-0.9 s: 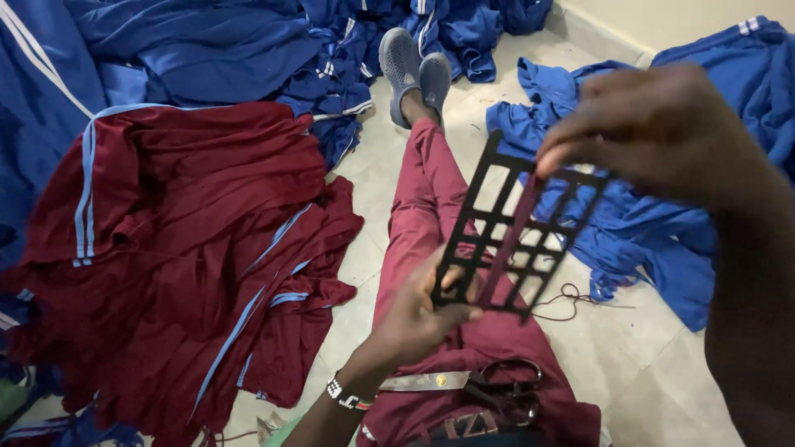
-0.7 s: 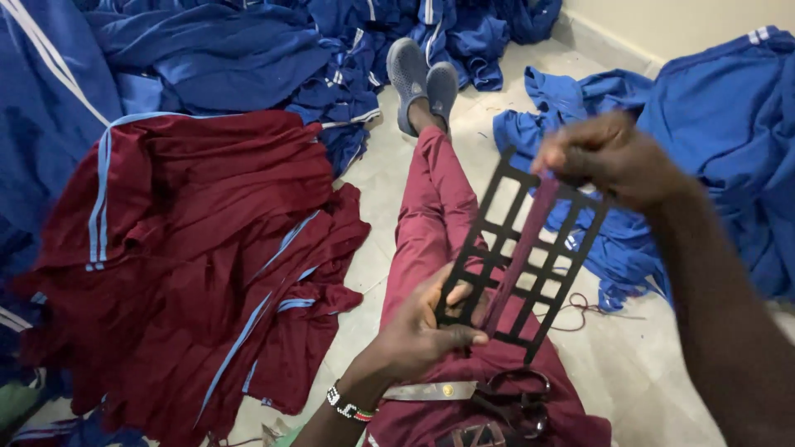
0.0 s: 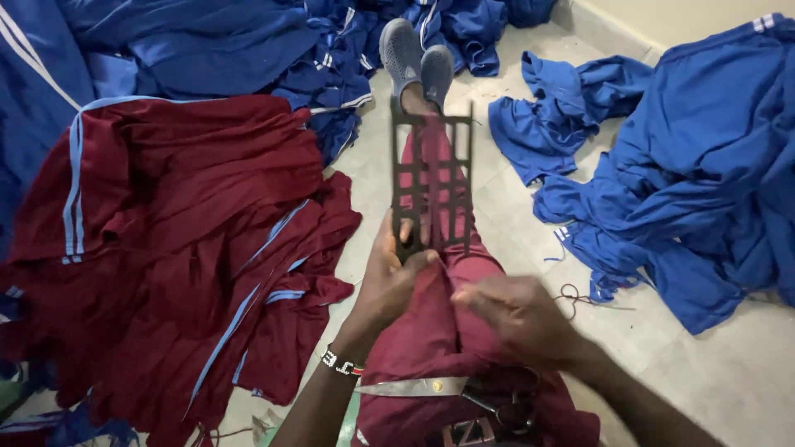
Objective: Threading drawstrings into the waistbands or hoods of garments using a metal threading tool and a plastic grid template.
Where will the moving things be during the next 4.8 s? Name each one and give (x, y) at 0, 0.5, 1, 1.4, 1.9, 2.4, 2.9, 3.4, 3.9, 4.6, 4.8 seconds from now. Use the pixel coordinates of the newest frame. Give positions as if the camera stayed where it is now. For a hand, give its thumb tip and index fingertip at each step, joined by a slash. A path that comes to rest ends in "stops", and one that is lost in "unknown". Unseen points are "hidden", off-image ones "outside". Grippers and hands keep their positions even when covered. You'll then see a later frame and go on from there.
black plastic grid template: (432, 180) (520, 255) (427, 173) (504, 251) (424, 179) (484, 241) (360, 146) (471, 241) (436, 190) (438, 198) (454, 192)
maroon drawstring cord: (436, 184) (510, 250) (428, 173) (498, 249) (426, 177) (471, 235) (362, 148) (481, 241) (428, 190) (431, 199) (444, 192)
left hand: (437, 252)/(419, 230) (477, 337)/(467, 301) (425, 236)/(403, 235) (458, 315)/(431, 303) (414, 241)/(393, 243) (444, 319)/(422, 300) (385, 221)/(369, 226) (429, 294)/(413, 293) (449, 265)/(408, 262) (450, 259)/(410, 226) (453, 257)/(413, 217)
right hand: (462, 302)/(450, 294) (553, 146)/(547, 140) (484, 284)/(465, 289) (561, 172)/(547, 151) (468, 283)/(460, 288) (537, 161)/(526, 166) (460, 299)/(449, 279) (545, 209)/(542, 187) (465, 217)/(464, 208) (449, 266)/(451, 258) (464, 276)/(467, 263)

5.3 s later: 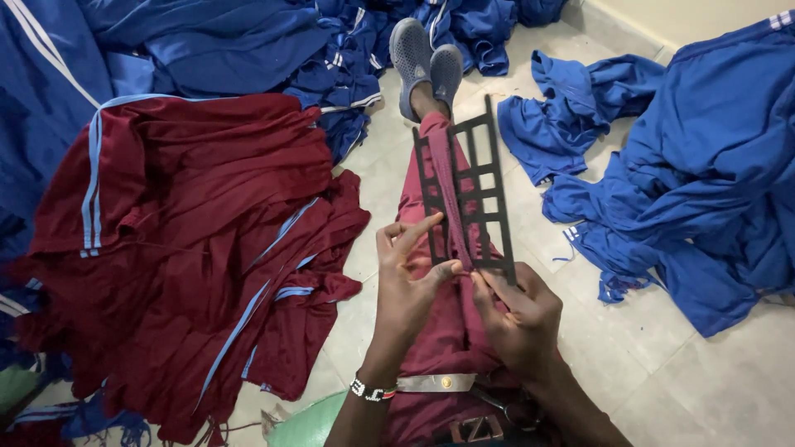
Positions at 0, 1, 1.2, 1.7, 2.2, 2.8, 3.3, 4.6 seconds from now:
black plastic grid template: (462, 199) (453, 218) (452, 221) (457, 225) (453, 225) (446, 226) (462, 226) (255, 305)
maroon drawstring cord: (450, 199) (464, 218) (464, 220) (468, 224) (464, 225) (458, 223) (472, 223) (254, 301)
metal threading needle: hidden (518, 221) (500, 227) (481, 234) (474, 247) (459, 268) (469, 264) (282, 364)
black-handled scissors: (470, 385) (470, 385) (470, 385) (470, 385) (470, 385) (470, 385) (470, 385) (578, 376)
left hand: (464, 262)/(440, 214) (463, 267)/(459, 238) (459, 271)/(457, 240) (463, 271)/(462, 237) (447, 261)/(457, 232) (444, 264)/(447, 235) (448, 265)/(449, 235) (270, 351)/(247, 320)
right hand: (476, 277)/(478, 268) (523, 217)/(536, 202) (506, 226)/(520, 209) (483, 233)/(501, 191) (489, 226)/(491, 198) (471, 238)/(473, 221) (495, 241)/(507, 228) (587, 419)/(576, 379)

